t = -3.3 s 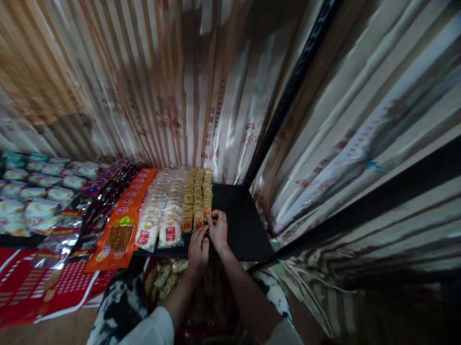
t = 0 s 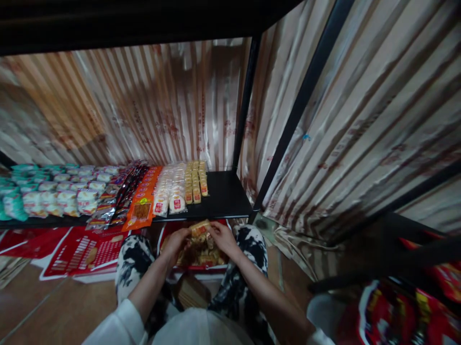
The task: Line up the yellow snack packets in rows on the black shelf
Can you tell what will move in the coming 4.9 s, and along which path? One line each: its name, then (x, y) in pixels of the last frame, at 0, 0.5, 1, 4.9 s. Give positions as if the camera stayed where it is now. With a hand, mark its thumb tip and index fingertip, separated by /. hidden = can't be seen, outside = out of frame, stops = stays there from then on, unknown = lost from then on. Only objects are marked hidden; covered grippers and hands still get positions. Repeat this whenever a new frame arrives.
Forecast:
yellow snack packet: (200, 230) (204, 220) (207, 203) (208, 169)
left hand: (194, 230)/(194, 233) (201, 217)/(200, 218) (206, 201)/(208, 197) (187, 265)/(190, 269)
right hand: (207, 227)/(205, 227) (209, 224)/(208, 228) (211, 206)/(208, 199) (213, 271)/(211, 270)

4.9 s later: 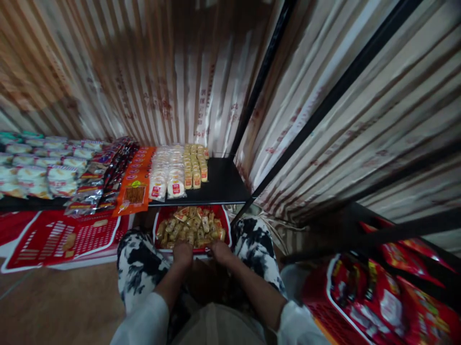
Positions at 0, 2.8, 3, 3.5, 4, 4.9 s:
red plastic basket of snacks: (192, 230) (213, 230) stops
left hand: (187, 248)/(189, 251) (215, 254)/(213, 253) (215, 254)/(213, 256) (214, 253)/(213, 254) (214, 254)/(214, 255) (217, 252)/(218, 252)
right hand: (211, 251)/(208, 251) (228, 255)/(225, 253) (227, 254)/(225, 253) (221, 250)/(218, 251) (222, 243)/(218, 245) (220, 224)/(217, 220)

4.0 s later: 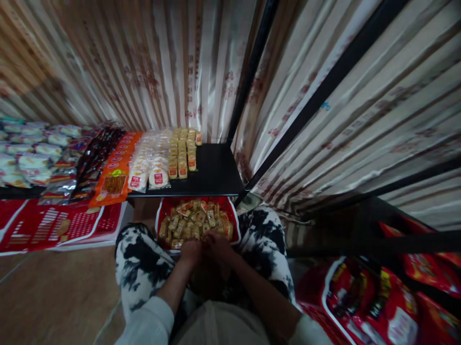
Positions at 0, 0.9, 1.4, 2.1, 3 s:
yellow snack packet: hidden hidden (210, 210) (213, 219) (215, 189)
right hand: (208, 237)/(204, 238) (210, 217)/(208, 211) (210, 214)/(211, 211) (221, 204)/(219, 217) (222, 190)/(221, 181)

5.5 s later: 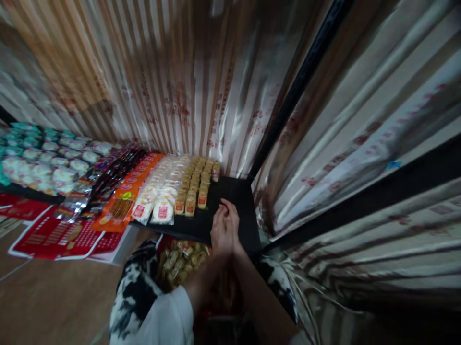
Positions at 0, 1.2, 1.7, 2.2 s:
yellow snack packet: hidden hidden (192, 257) (205, 247)
left hand: (227, 228)/(228, 215) (185, 248)/(187, 243) (191, 265)/(191, 258) (203, 258)/(202, 247)
right hand: (225, 212)/(221, 202) (198, 263)/(192, 254) (196, 259)/(195, 254) (207, 258)/(207, 247)

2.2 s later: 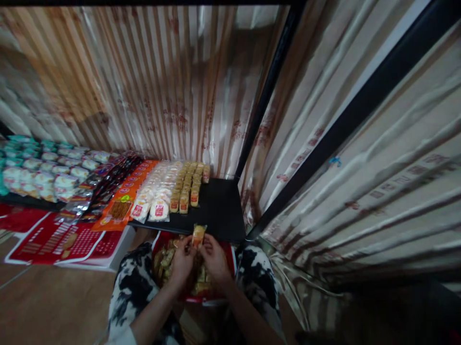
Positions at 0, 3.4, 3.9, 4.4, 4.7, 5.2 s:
yellow snack packet: (198, 236) (206, 179) stops
yellow snack packet: hidden (173, 260) (175, 259) (178, 258) (185, 264) (192, 261)
right hand: (200, 245)/(200, 237) (178, 263)/(173, 251) unknown

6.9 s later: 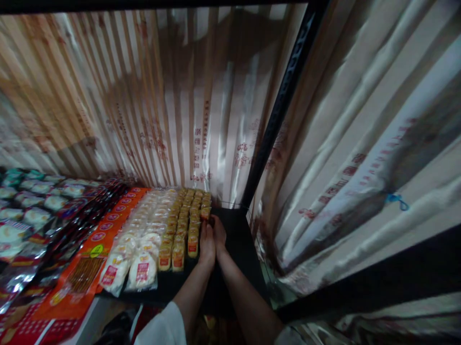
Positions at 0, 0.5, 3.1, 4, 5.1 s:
yellow snack packet: hidden hidden outside outside (213, 245)
left hand: (207, 226)/(206, 219) (210, 227)/(208, 221) outside outside (213, 267)/(211, 250)
right hand: (209, 224)/(209, 217) (212, 228)/(208, 218) outside/(181, 333) outside (214, 252)/(214, 242)

